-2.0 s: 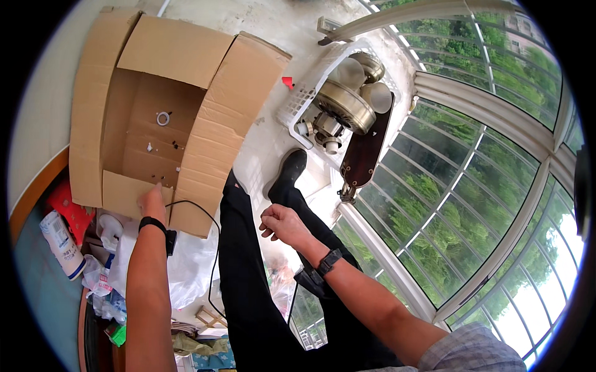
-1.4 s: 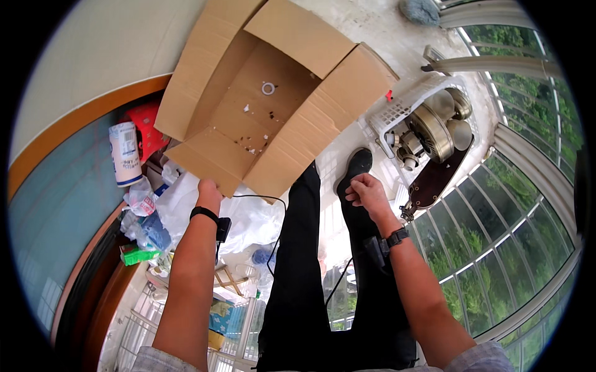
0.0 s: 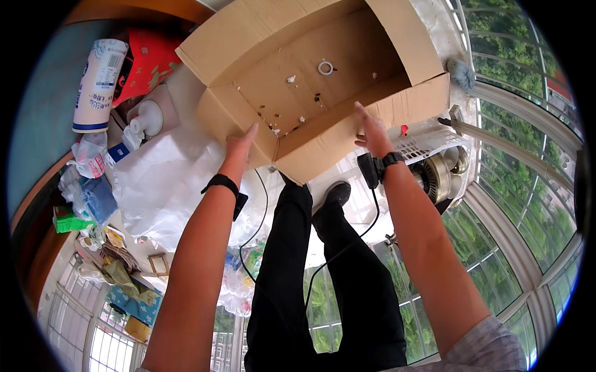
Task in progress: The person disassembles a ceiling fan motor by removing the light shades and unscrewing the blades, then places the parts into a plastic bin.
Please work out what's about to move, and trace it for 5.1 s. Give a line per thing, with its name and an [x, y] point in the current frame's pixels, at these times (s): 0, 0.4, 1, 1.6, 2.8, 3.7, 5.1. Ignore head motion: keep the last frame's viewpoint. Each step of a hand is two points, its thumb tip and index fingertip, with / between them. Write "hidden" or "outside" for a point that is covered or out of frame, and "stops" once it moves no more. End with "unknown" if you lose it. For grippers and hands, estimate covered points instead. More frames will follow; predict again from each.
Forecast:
open cardboard box: [312, 82] [315, 80] [320, 75] [317, 85] [363, 88] stops
white plastic ring: [325, 68] [325, 68] [325, 68] [325, 68] [399, 80] [432, 176] hidden
left hand: [256, 129]/[243, 134] [254, 124]/[251, 117] [247, 121]/[248, 110] [248, 117]/[244, 120] [247, 119]/[234, 121] [265, 115]/[261, 111] [267, 114]/[263, 111]
right hand: [356, 106]/[361, 119] [362, 110]/[355, 114] [361, 113]/[354, 118] [377, 119]/[377, 104] [421, 60]/[407, 68] [427, 179]/[438, 169] [467, 170]/[471, 163]

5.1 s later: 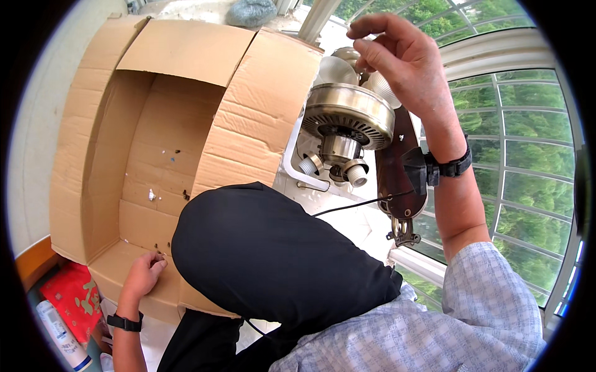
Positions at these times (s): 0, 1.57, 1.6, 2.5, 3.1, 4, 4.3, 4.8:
left hand: [163, 262]/[161, 261] [155, 259]/[155, 261] [155, 259]/[155, 260] [162, 260]/[160, 260] [167, 258]/[164, 260] [126, 265]/[123, 261] [129, 262]/[126, 257] [132, 263]/[131, 260]
right hand: [360, 43]/[353, 30] outside outside [307, 3]/outside [460, 25]/[442, 2] [164, 181]/[160, 180] [193, 194]/[186, 194] [190, 195]/[190, 196]

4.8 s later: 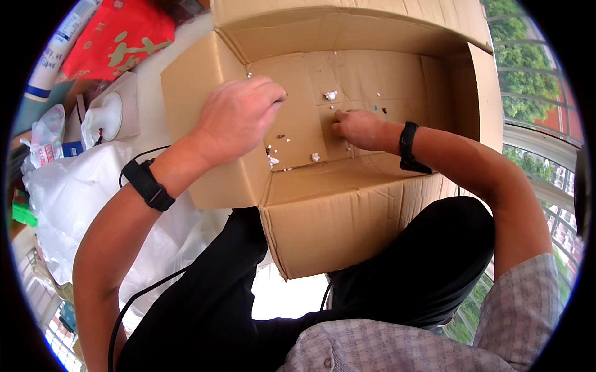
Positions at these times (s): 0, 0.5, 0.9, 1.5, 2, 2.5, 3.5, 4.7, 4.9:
bunch of small dark screws: [351, 120] [354, 105] [394, 92] [377, 104] [323, 63] [215, 75] [206, 117] stops
left hand: [274, 103]/[276, 101] [276, 98]/[278, 95] [274, 100]/[274, 97] [275, 100]/[275, 97] [275, 52]/[297, 69] [207, 38]/[230, 45] [205, 81]/[217, 88] stops
right hand: [346, 133]/[344, 132] [355, 114]/[354, 109] [392, 83]/[389, 88] [383, 108]/[381, 103] [328, 65]/[325, 66] [291, 71]/[290, 68] [266, 123]/[263, 118] [281, 132]/[278, 129] [276, 147]/[272, 145]

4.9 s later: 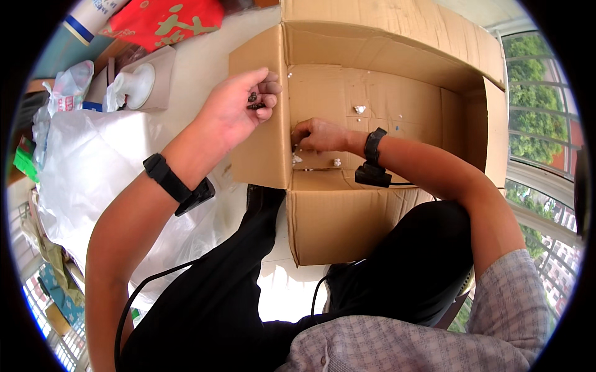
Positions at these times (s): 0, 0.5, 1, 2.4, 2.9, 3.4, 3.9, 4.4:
open cardboard box: [372, 126] [372, 126] [372, 126] [385, 118] [404, 131] [351, 126] [151, 233] [80, 278]
left hand: [265, 69]/[275, 78] [272, 74]/[275, 79] [307, 88]/[272, 95] [279, 119]/[273, 120] [276, 150]/[263, 148] [108, 370]/outside outside outside
right hand: [303, 147]/[299, 145] [300, 149]/[298, 143] [308, 148]/[306, 145] [518, 52]/[523, 62] unknown

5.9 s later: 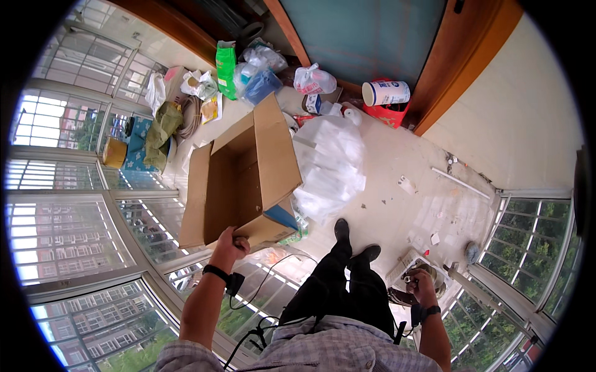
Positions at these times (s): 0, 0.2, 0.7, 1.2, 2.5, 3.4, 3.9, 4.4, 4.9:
open cardboard box: [242, 177] [244, 163] [277, 123] stops
bunch of small dark screws: hidden hidden hidden hidden [255, 254] [234, 269] [228, 227] hidden hidden
left hand: [236, 226]/[238, 232] [238, 197]/[239, 201] [292, 144]/[295, 150] [331, 230]/[345, 233] [246, 249]/[251, 246] [227, 266]/[230, 266] [225, 227]/[226, 225] [238, 220]/[240, 217] [238, 211]/[238, 207]
right hand: [415, 277]/[412, 274] [413, 273]/[410, 268] [408, 251]/[404, 248] [346, 236]/[342, 237] [307, 181]/[310, 180] [257, 159]/[259, 159] [230, 146]/[231, 147] [208, 153]/[219, 155] [200, 156]/[204, 155]

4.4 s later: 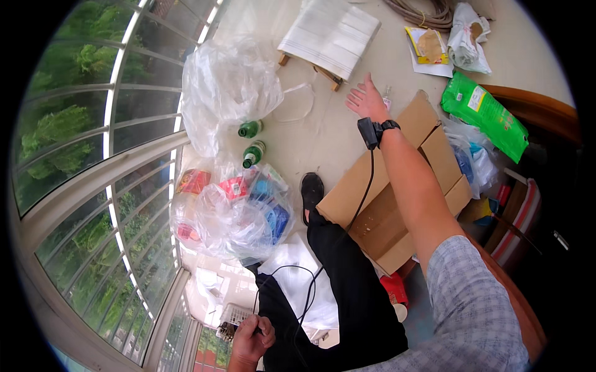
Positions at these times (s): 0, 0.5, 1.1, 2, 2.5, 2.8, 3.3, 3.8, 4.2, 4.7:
bunch of small dark screws: hidden hidden hidden [200, 357] [213, 368] outside outside outside outside outside
wooden folding stool with white seat: [329, 37] [336, 26] [376, 49] outside [318, 355] [313, 350] [307, 348] [305, 347] [267, 327] [264, 324]
left hand: [251, 318]/[261, 329] [266, 312]/[275, 327] [214, 359]/[225, 370] [192, 350]/[199, 356] [206, 364]/[211, 367] [208, 367]/[213, 371] [206, 368]/outside [206, 371]/outside outside outside
right hand: [367, 72]/[357, 85] [358, 41]/[358, 50] [458, 105]/[444, 110] outside outside outside/[347, 370] [330, 366]/[330, 364] [334, 370]/[336, 368] [292, 362]/[299, 360] [264, 362]/[265, 352]

